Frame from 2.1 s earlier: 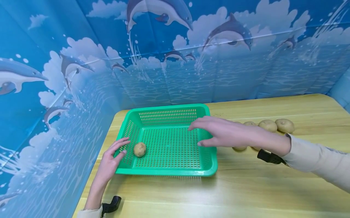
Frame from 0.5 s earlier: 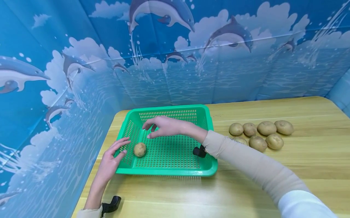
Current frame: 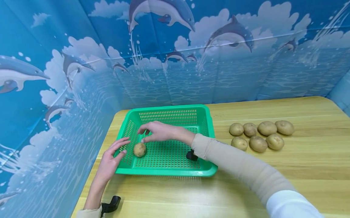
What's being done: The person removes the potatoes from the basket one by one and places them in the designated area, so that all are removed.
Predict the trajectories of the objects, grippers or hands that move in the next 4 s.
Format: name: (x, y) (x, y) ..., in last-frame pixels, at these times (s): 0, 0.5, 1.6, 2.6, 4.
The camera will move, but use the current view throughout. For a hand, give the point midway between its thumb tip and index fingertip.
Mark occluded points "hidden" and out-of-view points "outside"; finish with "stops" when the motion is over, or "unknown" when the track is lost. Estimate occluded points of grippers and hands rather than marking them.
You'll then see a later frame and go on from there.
round yellow potato: (140, 150) (140, 150) (139, 150) (143, 145) (151, 130)
right hand: (145, 139) (145, 143) (143, 151) (146, 147) (154, 133)

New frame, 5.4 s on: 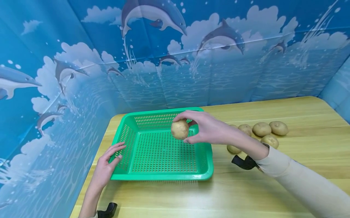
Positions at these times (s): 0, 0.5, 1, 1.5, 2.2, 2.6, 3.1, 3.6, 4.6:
round yellow potato: (180, 129) (195, 130) (214, 132) (233, 135) (259, 140) (273, 140) (290, 140) (291, 143) (288, 142)
right hand: (184, 133) (199, 133) (219, 134) (238, 137) (263, 142) (277, 141) (293, 140) (295, 143) (292, 141)

